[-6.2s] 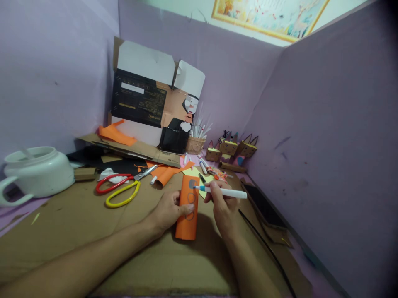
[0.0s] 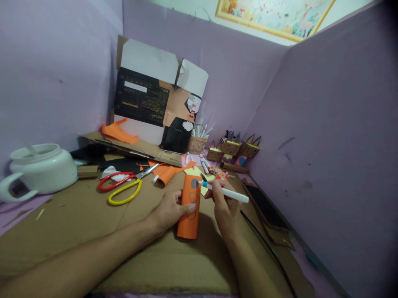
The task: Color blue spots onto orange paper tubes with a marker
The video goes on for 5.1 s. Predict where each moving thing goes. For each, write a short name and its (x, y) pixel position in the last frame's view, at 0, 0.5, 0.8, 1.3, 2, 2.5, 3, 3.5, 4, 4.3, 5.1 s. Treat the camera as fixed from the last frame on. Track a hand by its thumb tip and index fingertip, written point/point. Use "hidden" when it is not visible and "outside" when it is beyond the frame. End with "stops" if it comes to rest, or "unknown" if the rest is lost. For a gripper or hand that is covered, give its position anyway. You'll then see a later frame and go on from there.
right hand: (215, 182)/(207, 187) (214, 182)/(206, 189) (216, 182)/(208, 187) (214, 182)/(206, 187) (215, 182)/(207, 188) (212, 183)/(204, 187) (217, 182)/(209, 187) (213, 182)/(206, 187) (216, 181)/(208, 187) (214, 182)/(206, 187) (212, 179)/(209, 176)

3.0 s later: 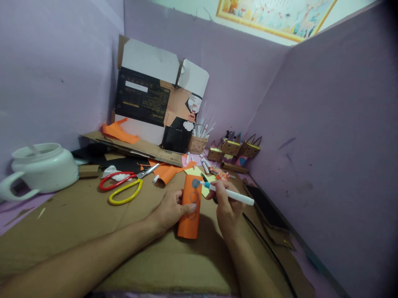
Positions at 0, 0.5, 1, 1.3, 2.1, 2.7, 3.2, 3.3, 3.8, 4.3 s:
right hand: (218, 182)/(209, 187) (214, 182)/(206, 187) (217, 181)/(208, 187) (215, 182)/(207, 187) (213, 179)/(210, 176) (218, 181)/(211, 189) (214, 182)/(208, 189) (213, 182)/(208, 189) (215, 181)/(209, 191) (213, 182)/(207, 193)

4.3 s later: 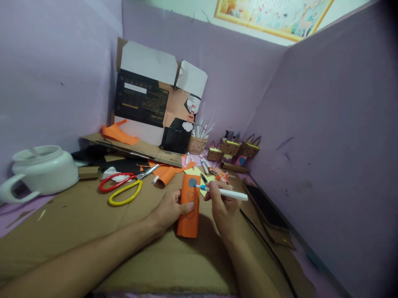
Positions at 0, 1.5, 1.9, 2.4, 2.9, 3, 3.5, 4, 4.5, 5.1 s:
white marker with blue tip: (222, 192) (246, 192) (228, 205) (224, 204) (222, 204) (222, 204) (221, 204) (222, 205) (226, 203) (223, 203)
left hand: (202, 206)/(199, 199) (202, 212)/(198, 205) (204, 215)/(200, 209) stops
right hand: (212, 182)/(206, 193) (237, 182)/(225, 181) (211, 195)/(208, 199) (207, 196)/(205, 200) (205, 195)/(203, 198) (205, 195)/(203, 198) (205, 197)/(203, 200) (205, 198)/(203, 203) (209, 194)/(207, 200) (206, 195)/(203, 199)

